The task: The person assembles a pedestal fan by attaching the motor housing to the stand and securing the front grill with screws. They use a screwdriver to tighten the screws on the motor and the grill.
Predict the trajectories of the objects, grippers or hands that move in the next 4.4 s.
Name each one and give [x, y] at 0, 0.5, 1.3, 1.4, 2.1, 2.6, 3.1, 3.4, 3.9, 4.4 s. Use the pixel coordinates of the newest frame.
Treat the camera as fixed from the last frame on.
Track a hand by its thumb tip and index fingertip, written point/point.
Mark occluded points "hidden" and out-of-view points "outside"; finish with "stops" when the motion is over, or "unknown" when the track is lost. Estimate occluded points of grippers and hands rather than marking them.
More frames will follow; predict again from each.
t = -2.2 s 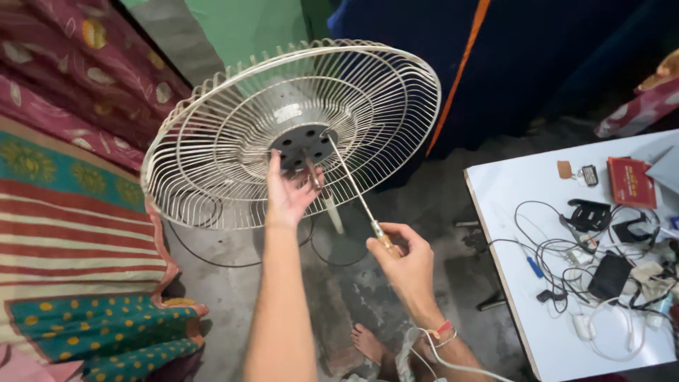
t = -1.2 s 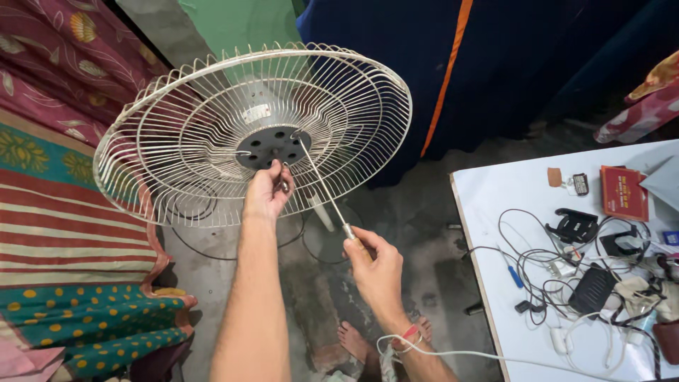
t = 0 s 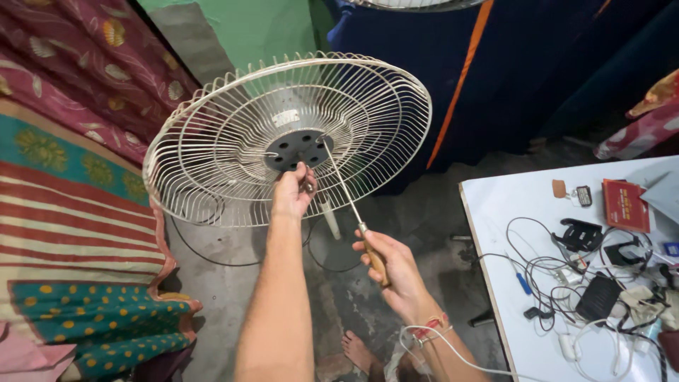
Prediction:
left hand: [303, 163]/[305, 164] [303, 165]/[295, 160] [164, 179]/[129, 170] [145, 173]/[138, 161] [149, 176]/[147, 161] [147, 173]/[148, 161] [151, 168]/[151, 163] [156, 169]/[154, 160] [191, 190]/[176, 191] [304, 163]/[321, 172]
right hand: [369, 234]/[358, 234] [363, 233]/[353, 232] [360, 237]/[356, 237] stops

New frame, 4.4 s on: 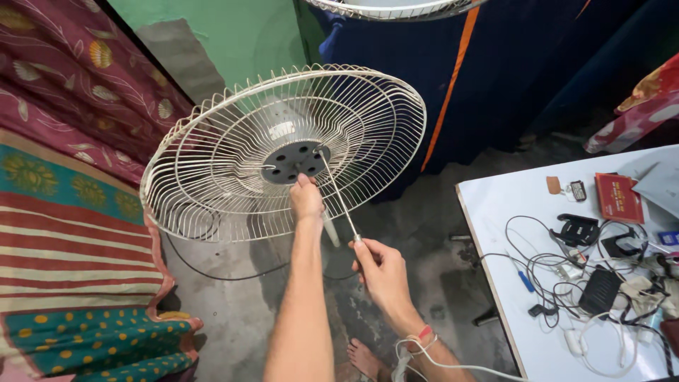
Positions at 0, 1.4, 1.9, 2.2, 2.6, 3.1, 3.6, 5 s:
left hand: [301, 174]/[318, 181] [290, 182]/[298, 175] [282, 180]/[303, 172] [273, 171]/[296, 173] [277, 171]/[293, 177] [276, 173]/[286, 176] [279, 173]/[288, 177] [278, 173]/[293, 184]
right hand: [357, 244]/[350, 246] [359, 243]/[351, 245] [359, 243]/[350, 242] [359, 245]/[361, 240] stops

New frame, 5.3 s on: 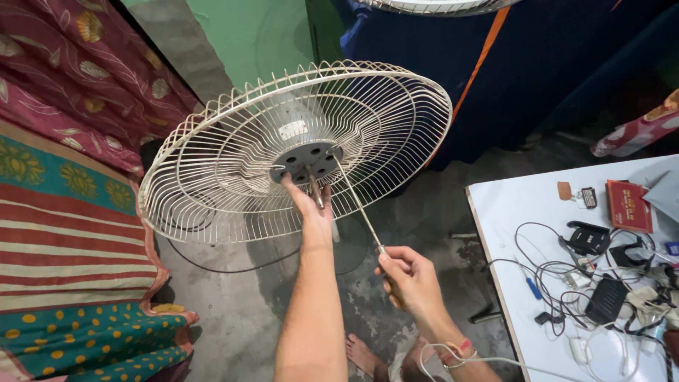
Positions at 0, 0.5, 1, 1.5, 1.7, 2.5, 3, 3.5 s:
left hand: [284, 175]/[295, 181] [285, 175]/[297, 180] [285, 176]/[295, 179] [287, 173]/[298, 175] [286, 175]/[298, 180] [287, 172]/[315, 179] stops

